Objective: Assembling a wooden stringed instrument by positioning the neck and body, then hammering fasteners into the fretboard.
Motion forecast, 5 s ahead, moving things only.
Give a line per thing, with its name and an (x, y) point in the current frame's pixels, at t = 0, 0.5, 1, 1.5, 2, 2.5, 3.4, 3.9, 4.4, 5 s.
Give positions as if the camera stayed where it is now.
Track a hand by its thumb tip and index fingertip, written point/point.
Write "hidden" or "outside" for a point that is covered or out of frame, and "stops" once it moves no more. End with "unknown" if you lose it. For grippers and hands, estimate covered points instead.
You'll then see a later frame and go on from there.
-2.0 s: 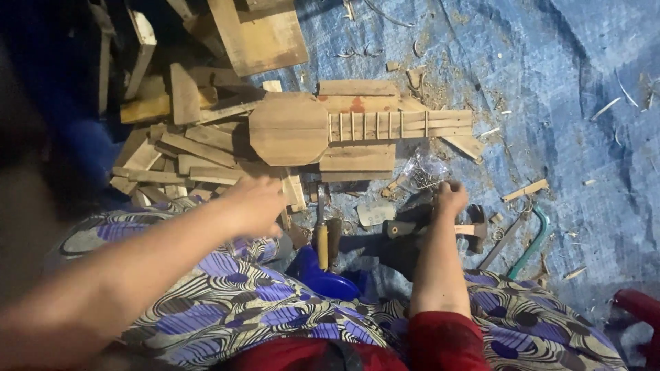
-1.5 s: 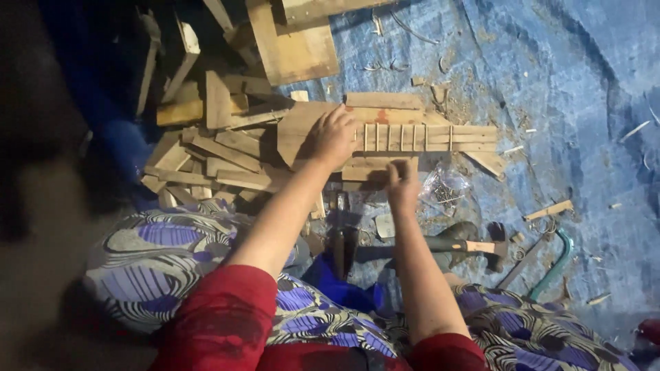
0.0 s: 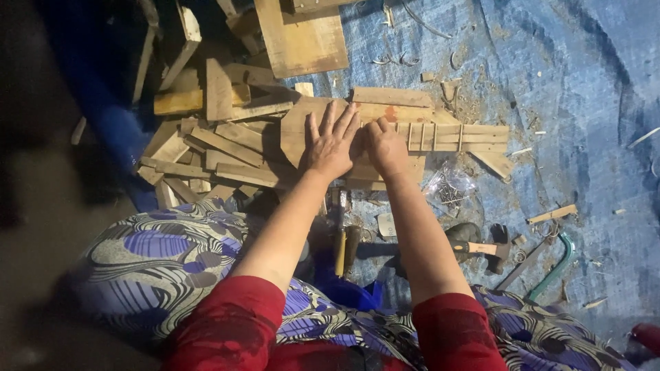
wooden guitar-shaped instrument: (362, 136) (368, 136) (363, 133) (365, 131) (364, 129) (364, 128) (371, 139) (390, 150) (390, 156) (393, 157)
left hand: (345, 153)/(357, 114) (364, 150)/(361, 116) (355, 147)/(362, 114) (364, 135)/(365, 109) (363, 131)/(361, 115) (358, 121)/(361, 116) (369, 118)/(365, 120) (389, 143)/(387, 141) stops
right hand: (368, 136)/(370, 133) (388, 127)/(395, 120) (367, 118)/(377, 117) (367, 119)/(373, 119) (363, 119)/(370, 116) (356, 118)/(368, 116) (382, 143)/(379, 120) (396, 162)/(398, 133) (416, 156)/(421, 145) (408, 162)/(407, 146)

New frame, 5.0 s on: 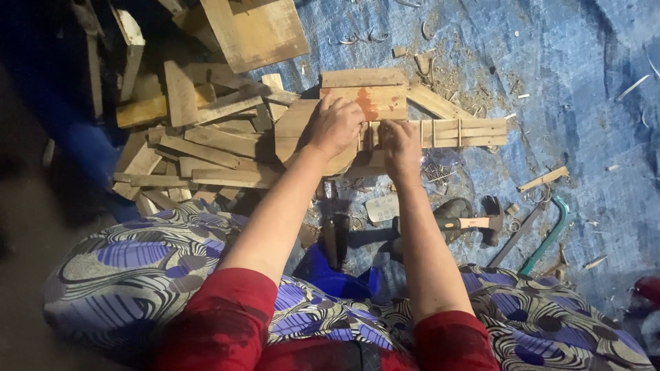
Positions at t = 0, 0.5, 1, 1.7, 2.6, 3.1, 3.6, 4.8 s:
claw hammer: (451, 224) (451, 224) (451, 224) (442, 232) (396, 157) (396, 158) (398, 168) (427, 203)
right hand: (385, 139)/(382, 122) (374, 138)/(361, 123) (374, 139)/(365, 120) (460, 214)/(469, 229) (383, 155)/(400, 123) (386, 154)/(403, 121) (392, 157)/(413, 131) (423, 200)/(447, 171)

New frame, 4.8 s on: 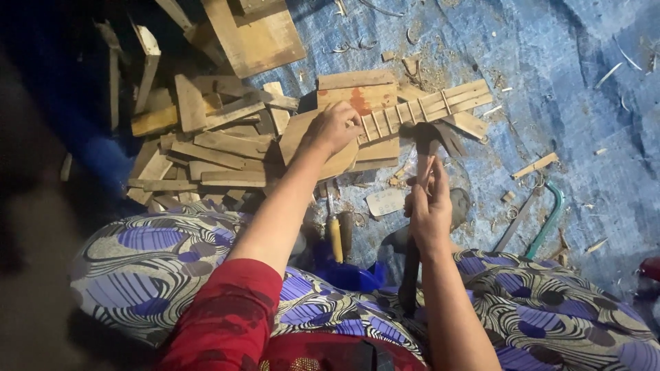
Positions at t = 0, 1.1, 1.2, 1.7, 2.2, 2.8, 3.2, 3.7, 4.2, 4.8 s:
claw hammer: (423, 185) (388, 169) (384, 168) (382, 170) (385, 166) (384, 171) (393, 168) (383, 175) (389, 169) (387, 170)
left hand: (359, 126)/(358, 125) (363, 132)/(359, 129) (362, 133)/(358, 129) (357, 127)/(359, 124) (359, 128)/(358, 129) (357, 130)/(356, 129) (353, 129)/(352, 126) (311, 123)/(288, 113) (310, 127)/(294, 123) (312, 127)/(295, 124)
right hand: (420, 187)/(440, 157) (381, 174)/(392, 147) (376, 174)/(388, 145) (373, 172)/(385, 143) (381, 169)/(395, 139) (377, 175)/(388, 146) (387, 174)/(403, 144) (377, 177)/(391, 149) (384, 175)/(397, 145) (382, 174)/(386, 149)

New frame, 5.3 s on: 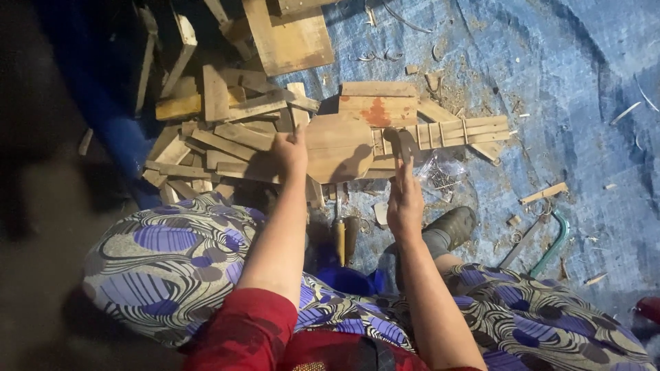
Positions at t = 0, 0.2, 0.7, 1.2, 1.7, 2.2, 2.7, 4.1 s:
claw hammer: (401, 182) (395, 183) (408, 186) (414, 190) (413, 192) (420, 188) (405, 188) (414, 190)
left hand: (302, 126)/(292, 137) (309, 127)/(299, 136) (315, 125)/(302, 128) (318, 122)/(304, 128) (320, 121)/(307, 126) stops
right hand: (392, 183)/(410, 159) (386, 184)/(402, 160) (398, 182)/(407, 159) (401, 185)/(410, 163) (398, 190)/(410, 168) (410, 189)/(428, 158) (400, 181)/(414, 155) (400, 183)/(410, 158)

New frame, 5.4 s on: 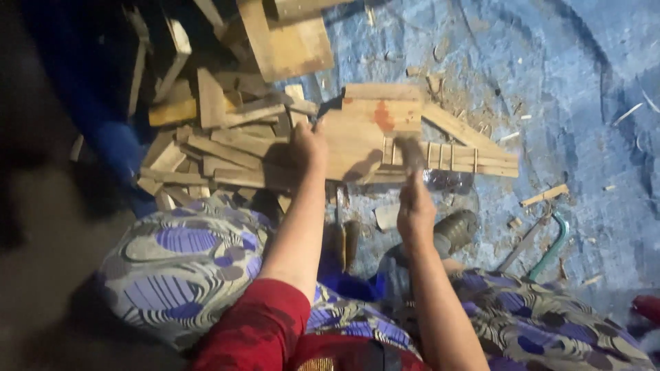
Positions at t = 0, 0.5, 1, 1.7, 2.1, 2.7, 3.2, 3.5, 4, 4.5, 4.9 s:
wooden guitar-shaped instrument: (389, 150) (386, 152) (408, 148) (408, 148) (408, 148) (408, 148) (414, 150) (408, 155) (401, 153) (397, 151) (395, 148)
claw hammer: (415, 195) (494, 221) (446, 236) (461, 233) stops
left hand: (322, 116)/(312, 123) (318, 106)/(308, 105) (398, 268)/(415, 233) (306, 273)/(312, 241) (321, 254)/(326, 219) (360, 193)/(359, 166) (365, 178)/(362, 154) (363, 155)/(356, 133) (356, 161)/(350, 137) (352, 160)/(344, 141) (364, 156)/(368, 141)
right hand: (405, 188)/(421, 166) (514, 198)/(548, 196) (466, 217)/(484, 212) (428, 178)/(430, 185) (432, 180)/(434, 184) (439, 179)/(445, 176) (444, 178)/(446, 178) (461, 188)/(466, 192) (422, 160)/(425, 156) (389, 159)/(390, 153) (397, 155)/(399, 155)

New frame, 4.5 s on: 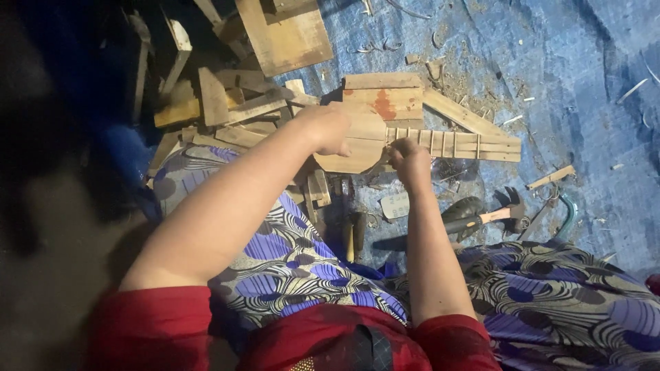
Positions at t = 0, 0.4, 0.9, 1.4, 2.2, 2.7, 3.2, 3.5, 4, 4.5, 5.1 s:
left hand: (348, 153)/(339, 136) (361, 149)/(365, 134) (380, 156)/(377, 147) (384, 154)/(381, 152) (385, 153)/(381, 153) (385, 154)/(381, 154) (382, 152)/(379, 152) (382, 149)/(380, 149) (383, 145)/(380, 146) stops
right hand: (389, 152)/(390, 145) (397, 147)/(399, 147) (388, 148)/(391, 150) (387, 150)/(390, 154) (416, 163)/(417, 162) (451, 168)/(454, 167) (448, 145)/(431, 156) (452, 138)/(435, 147) (450, 140)/(436, 148) (436, 155)/(445, 150) (384, 146)/(386, 145)

